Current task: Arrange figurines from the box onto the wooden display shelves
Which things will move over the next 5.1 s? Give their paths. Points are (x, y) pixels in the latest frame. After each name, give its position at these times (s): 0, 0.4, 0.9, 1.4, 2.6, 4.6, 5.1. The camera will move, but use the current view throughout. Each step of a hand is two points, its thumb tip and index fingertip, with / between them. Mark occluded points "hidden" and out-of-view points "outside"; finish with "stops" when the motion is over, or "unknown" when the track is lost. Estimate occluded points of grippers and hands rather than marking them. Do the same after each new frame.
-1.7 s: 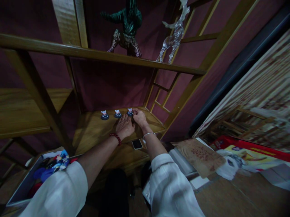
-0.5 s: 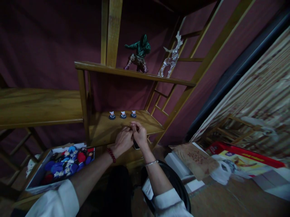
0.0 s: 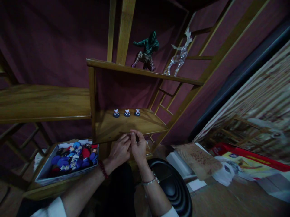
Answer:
left hand: (129, 146)/(136, 142) (124, 155)/(131, 148) (107, 168)/(112, 161) (88, 168)/(93, 163) (79, 155)/(78, 156) unknown
right hand: (133, 134)/(130, 131) (127, 142)/(124, 140) (107, 156)/(103, 154) (91, 159)/(85, 156) (84, 160)/(83, 157) (85, 161)/(83, 159) (80, 162)/(80, 160)

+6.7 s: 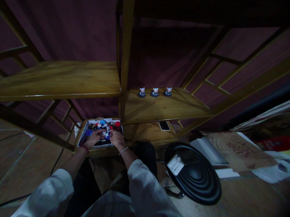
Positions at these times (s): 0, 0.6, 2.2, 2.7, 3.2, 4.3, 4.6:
left hand: (106, 134)/(106, 131) (108, 133)/(109, 130) (106, 138)/(109, 137) (106, 137)/(109, 136) (104, 136)/(107, 136) (105, 136)/(105, 135) (105, 133)/(104, 134)

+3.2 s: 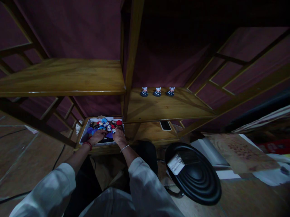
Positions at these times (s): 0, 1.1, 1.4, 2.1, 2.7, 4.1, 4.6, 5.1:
left hand: (106, 134)/(108, 135) (106, 134)/(107, 133) (107, 132)/(105, 132) (108, 133)/(107, 131) (108, 131)/(108, 129) (107, 130)/(107, 129) (94, 129)/(95, 128) (97, 130)/(97, 129)
right hand: (115, 134)/(114, 128) (110, 135)/(108, 135) (110, 135)/(108, 134) (107, 135)/(109, 133) (108, 134)/(109, 131) (109, 131)/(110, 130) (111, 128)/(112, 130) (111, 128)/(112, 129)

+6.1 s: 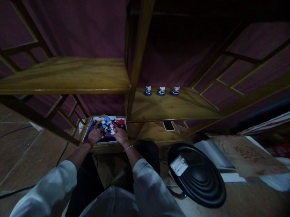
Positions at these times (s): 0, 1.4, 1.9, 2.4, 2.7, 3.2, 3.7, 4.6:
small figurine with light blue base: (107, 121) hidden hidden hidden hidden (113, 127) (119, 135) (144, 146)
left hand: (102, 133)/(104, 130) (106, 120)/(108, 117) unknown
right hand: (116, 130)/(114, 131) (117, 131)/(115, 129) (118, 132)/(115, 129) (118, 131)/(115, 128) (117, 131)/(115, 127) (118, 127)/(116, 126) (126, 135)/(122, 133) (154, 150)/(149, 147)

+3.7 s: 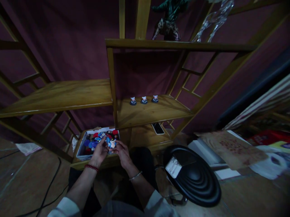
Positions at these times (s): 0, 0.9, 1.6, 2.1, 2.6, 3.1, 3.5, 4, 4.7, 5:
small figurine with light blue base: (111, 143) (132, 149) (146, 149) (148, 148) (150, 148) (150, 148) (151, 148) (151, 150) (149, 151) (148, 151)
left hand: (107, 138)/(108, 139) (127, 147)/(130, 140) (142, 149)/(143, 143) (145, 150)/(145, 142) (148, 150)/(148, 143) (148, 150)/(147, 144) (150, 151)/(149, 144) (149, 153)/(148, 145) (147, 153)/(146, 146) (146, 154)/(146, 147)
right hand: (117, 142)/(114, 141) (141, 150)/(138, 149) (154, 150)/(151, 149) (155, 148)/(153, 145) (155, 148)/(155, 145) (154, 149)/(155, 146) (155, 149)/(155, 146) (155, 151)/(156, 148) (152, 152)/(153, 148) (150, 153)/(151, 147)

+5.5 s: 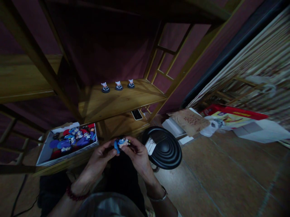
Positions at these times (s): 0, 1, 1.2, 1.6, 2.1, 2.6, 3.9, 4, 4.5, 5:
small figurine with light blue base: (121, 144) (115, 147) (114, 151) (110, 161) (109, 166) (111, 168) (113, 155) (113, 153) (111, 149) (107, 147)
left hand: (118, 149)/(119, 141) (112, 153)/(114, 144) (110, 157)/(112, 146) (106, 169)/(109, 156) (104, 175)/(109, 163) (107, 176)/(111, 164) (109, 161)/(113, 152) (109, 159)/(113, 151) (107, 155)/(110, 147) (103, 154)/(106, 144)
right hand: (122, 147)/(123, 140) (117, 150)/(118, 143) (115, 154)/(116, 145) (111, 166)/(112, 156) (110, 172)/(111, 160) (112, 173)/(113, 162) (113, 158)/(114, 150) (114, 156)/(114, 148) (110, 153)/(111, 144) (107, 151)/(107, 143)

